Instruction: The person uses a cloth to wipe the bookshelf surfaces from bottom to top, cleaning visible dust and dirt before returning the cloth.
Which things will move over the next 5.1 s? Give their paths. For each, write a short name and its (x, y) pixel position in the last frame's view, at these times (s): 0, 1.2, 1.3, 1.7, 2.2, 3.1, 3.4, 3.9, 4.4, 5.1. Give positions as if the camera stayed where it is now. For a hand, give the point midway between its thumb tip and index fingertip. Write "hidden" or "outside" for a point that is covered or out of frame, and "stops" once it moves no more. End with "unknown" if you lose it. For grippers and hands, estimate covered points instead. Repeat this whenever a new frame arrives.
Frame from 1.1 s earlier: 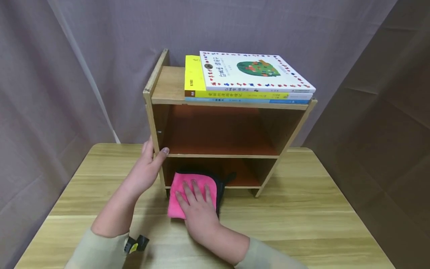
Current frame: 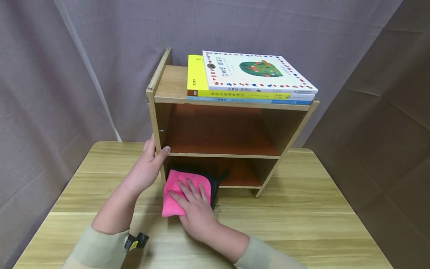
pink cloth with black backing: (189, 191) (176, 192) (176, 192) (178, 194) (178, 195) (177, 203) (177, 206) (177, 206) (178, 207) (180, 210)
right hand: (182, 201) (170, 199) (170, 200) (173, 205) (172, 203) (174, 209) (178, 212) (182, 215) (185, 214) (188, 213)

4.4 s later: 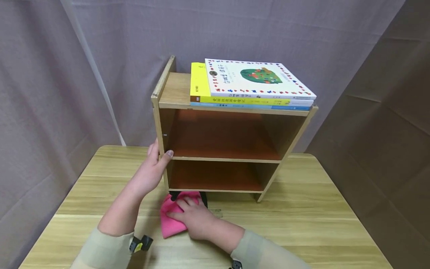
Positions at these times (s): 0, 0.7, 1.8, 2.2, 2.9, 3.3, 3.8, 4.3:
pink cloth with black backing: (180, 210) (182, 213) (197, 223) (203, 218) (215, 192) (222, 184) (225, 177) (228, 170)
right hand: (187, 218) (189, 217) (213, 225) (219, 222) (226, 198) (231, 188) (234, 177) (240, 166)

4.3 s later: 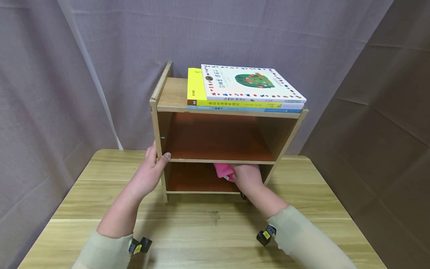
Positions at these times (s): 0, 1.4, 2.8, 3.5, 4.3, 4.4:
pink cloth with black backing: (224, 171) (225, 181) (250, 180) (249, 180) (244, 179) (243, 179)
right hand: (236, 167) (236, 184) (262, 186) (259, 182) (244, 187) (243, 187)

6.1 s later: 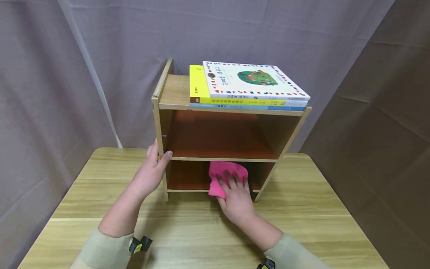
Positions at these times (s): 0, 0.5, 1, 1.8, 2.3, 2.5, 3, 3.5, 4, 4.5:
pink cloth with black backing: (227, 177) (222, 178) (213, 179) (205, 180) (199, 182) (196, 183) (193, 184) (190, 185) (187, 185) (188, 182)
right hand: (224, 184) (218, 185) (209, 187) (200, 189) (195, 190) (192, 191) unknown

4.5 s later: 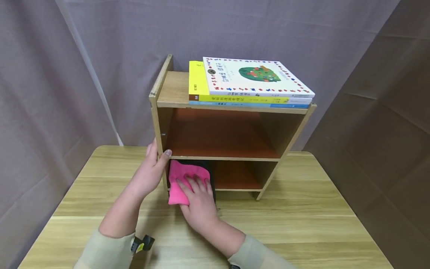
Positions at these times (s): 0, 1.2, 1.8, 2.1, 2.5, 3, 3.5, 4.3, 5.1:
pink cloth with black backing: (189, 181) (185, 170) (175, 173) (173, 172) (172, 174) (178, 177) (185, 182) (189, 182) (189, 183)
left hand: (174, 140) (175, 141) (175, 141) (176, 141) (176, 141) (176, 141) (174, 141) (175, 139) (167, 96)
right hand: (186, 189) (189, 166) (176, 168) (175, 173) (179, 175) (186, 182) (188, 188) (193, 189) (195, 190)

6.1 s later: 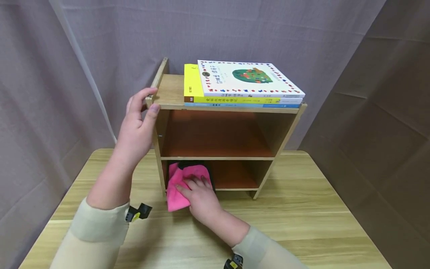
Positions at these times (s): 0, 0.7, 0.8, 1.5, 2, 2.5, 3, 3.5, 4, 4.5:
pink cloth with black backing: (186, 184) (192, 184) (194, 184) (209, 189) (223, 193) (238, 198) (247, 206) (256, 210) (270, 214) (284, 208)
right hand: (192, 190) (202, 188) (204, 188) (221, 191) (234, 196) (249, 202) (261, 209) (273, 213) (287, 216) (304, 206)

